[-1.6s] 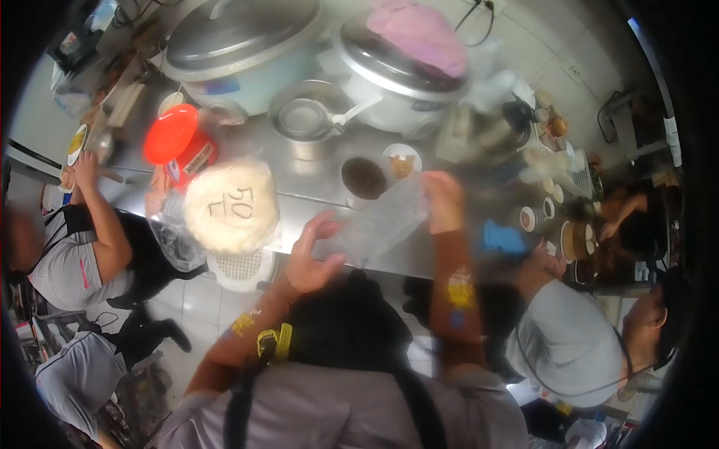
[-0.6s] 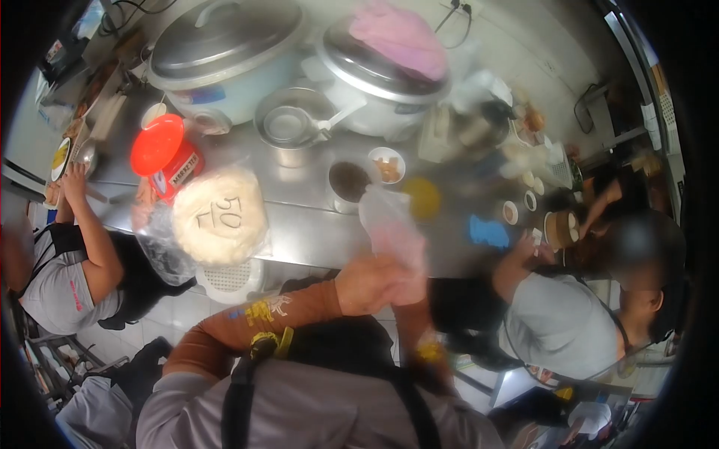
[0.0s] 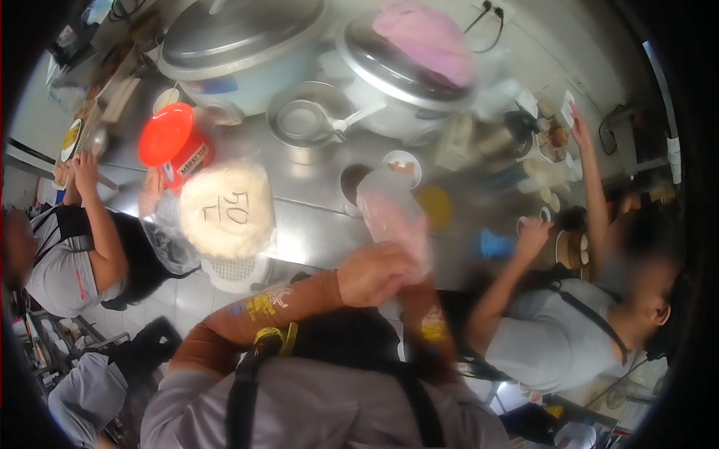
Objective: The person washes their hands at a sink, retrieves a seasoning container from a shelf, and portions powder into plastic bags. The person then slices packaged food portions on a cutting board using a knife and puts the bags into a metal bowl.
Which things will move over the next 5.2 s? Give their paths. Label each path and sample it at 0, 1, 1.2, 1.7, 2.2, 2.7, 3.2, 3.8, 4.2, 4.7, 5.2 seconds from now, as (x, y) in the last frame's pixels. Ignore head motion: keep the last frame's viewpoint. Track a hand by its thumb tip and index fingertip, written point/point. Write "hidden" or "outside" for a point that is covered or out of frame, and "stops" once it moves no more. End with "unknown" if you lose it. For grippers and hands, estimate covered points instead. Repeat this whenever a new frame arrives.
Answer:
clear plastic bag: (393, 219) (429, 195) (423, 196) (391, 187) (375, 185) (384, 185) (404, 177) (395, 183) (410, 177) (377, 186) (383, 185)
left hand: (403, 279)/(414, 273) (331, 231)/(333, 218) (322, 226)/(322, 213) (342, 217)/(332, 182) (349, 216)/(338, 182) (355, 218)/(341, 182) (338, 222)/(324, 187) (352, 207)/(342, 175) (346, 209)/(338, 179) (350, 205)/(343, 174) (349, 205)/(343, 176)
right hand: (391, 222)/(383, 200) (414, 161)/(412, 161) (401, 172)/(405, 169) (375, 178)/(373, 173) (359, 179)/(361, 171) (366, 177)/(369, 176) (380, 150)/(382, 160) (375, 178)/(375, 176) (389, 180)/(385, 172) (359, 178)/(364, 180) (364, 182)/(367, 176)

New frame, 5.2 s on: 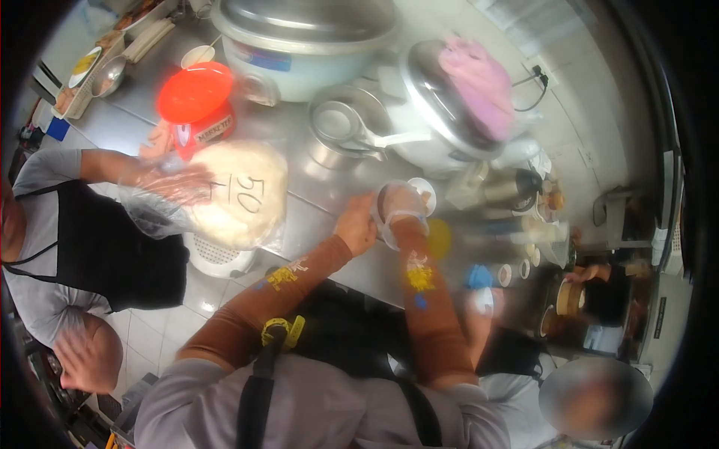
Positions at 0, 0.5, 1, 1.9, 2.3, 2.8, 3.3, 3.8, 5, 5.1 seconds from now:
clear plastic bag: (401, 210) (418, 212) (431, 222) (387, 289) (375, 303) (366, 321) (371, 302) (331, 240) (269, 202) (284, 208)
left hand: (368, 221)/(371, 192) (368, 221)/(371, 193) (374, 247)/(380, 238) (359, 265)/(368, 270) (360, 282)/(365, 279) (370, 288)/(367, 303) (374, 279)/(371, 281) (339, 221)/(337, 216) (291, 222)/(298, 222) (304, 230)/(307, 223)
right hand: (385, 203)/(388, 197) (401, 196)/(401, 195) (440, 189)/(435, 200) (378, 262)/(378, 274) (367, 302)/(374, 301) (353, 311)/(361, 324) (357, 315)/(366, 311) (339, 233)/(330, 231) (397, 257)/(410, 249) (428, 241)/(457, 229)

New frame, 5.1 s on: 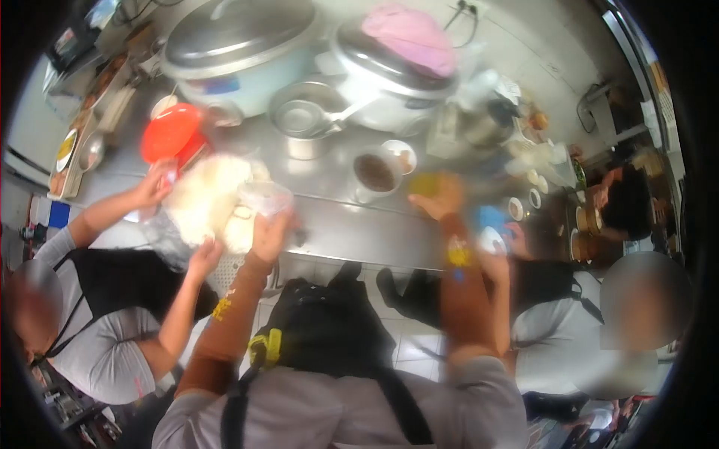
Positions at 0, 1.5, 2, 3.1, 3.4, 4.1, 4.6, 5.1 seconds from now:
clear plastic bag: (266, 199) (279, 305) (241, 421) outside outside outside outside outside
jar with yellow lid: (426, 191) (295, 247) (202, 403) outside stops
left hand: (290, 211)/(291, 205) (241, 274)/(277, 250) (221, 432)/(202, 404) outside outside outside outside outside
right hand: (421, 194)/(444, 174) (294, 299)/(257, 236) outside/(176, 438) outside outside outside outside outside

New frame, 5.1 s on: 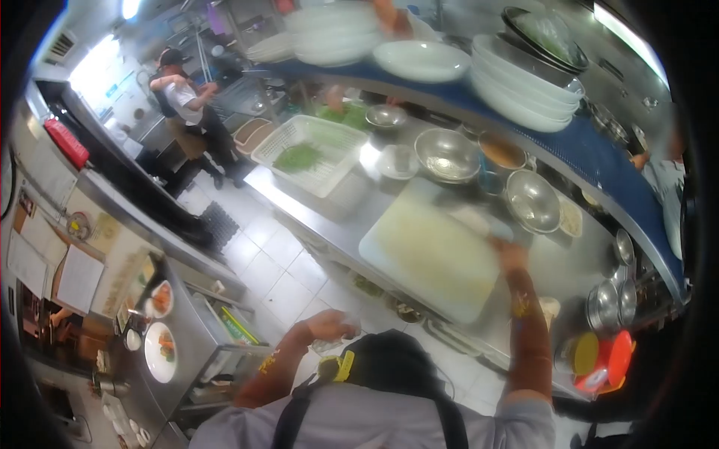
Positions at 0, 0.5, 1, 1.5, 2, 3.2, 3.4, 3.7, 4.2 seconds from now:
clear plastic bag: (333, 340) (434, 270) (437, 288) (413, 303) (424, 293) (424, 294) (425, 297) stops
cleaver with wooden handle: (472, 219) (481, 278) (483, 299) (437, 292) (444, 294) (435, 284) (434, 284) (441, 284) (463, 291)
left hand: (353, 328)/(353, 326) (428, 288)/(427, 279) (426, 303)/(419, 302) (414, 299)/(415, 310) (417, 300)/(414, 306) stops
right hand: (496, 254)/(501, 242) (476, 337)/(477, 326) (462, 346)/(472, 345) (410, 342)/(420, 343) (419, 337)/(431, 336) (415, 328)/(422, 333) (414, 330)/(422, 334) (420, 330)/(428, 334) (431, 332)/(439, 336)

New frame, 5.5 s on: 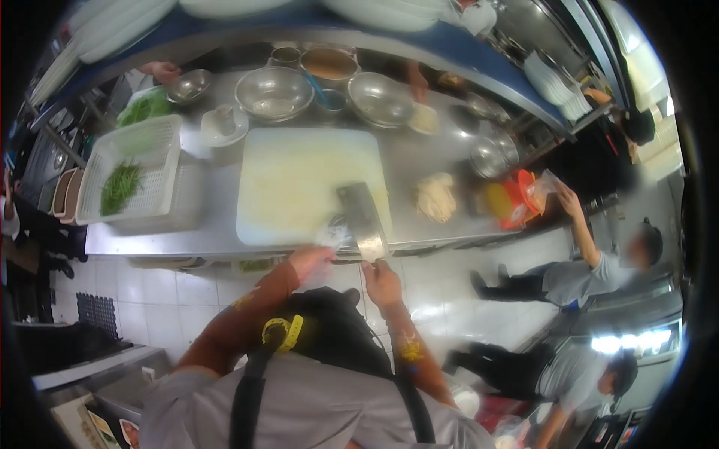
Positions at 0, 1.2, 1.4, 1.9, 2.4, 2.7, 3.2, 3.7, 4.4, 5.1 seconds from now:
cleaver with wooden handle: (363, 222) (372, 209) (347, 232) (340, 232) (340, 226) (332, 230) (333, 227) (337, 222) stops
right hand: (367, 264)/(374, 268) (367, 265)/(371, 270) (358, 272)/(369, 280) (354, 273)/(366, 279) (348, 276)/(358, 280) (348, 274)/(357, 275) (350, 272)/(354, 272) (352, 268)/(358, 270) stops

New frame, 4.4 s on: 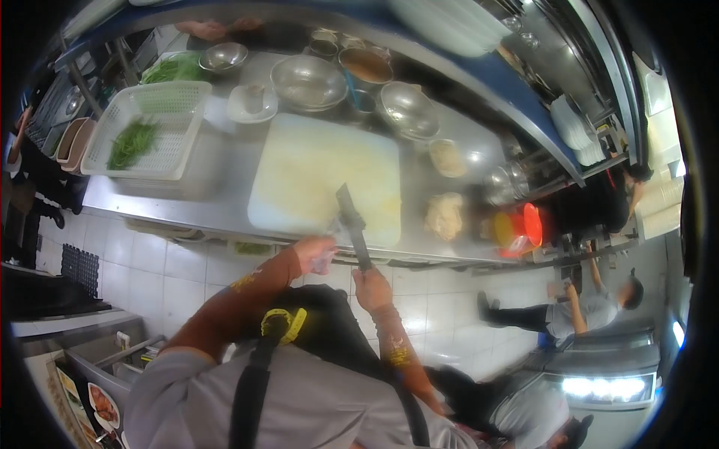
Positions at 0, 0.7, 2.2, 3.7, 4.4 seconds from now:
cleaver with wooden handle: (353, 223) (354, 221) (339, 228) (345, 224) (336, 230)

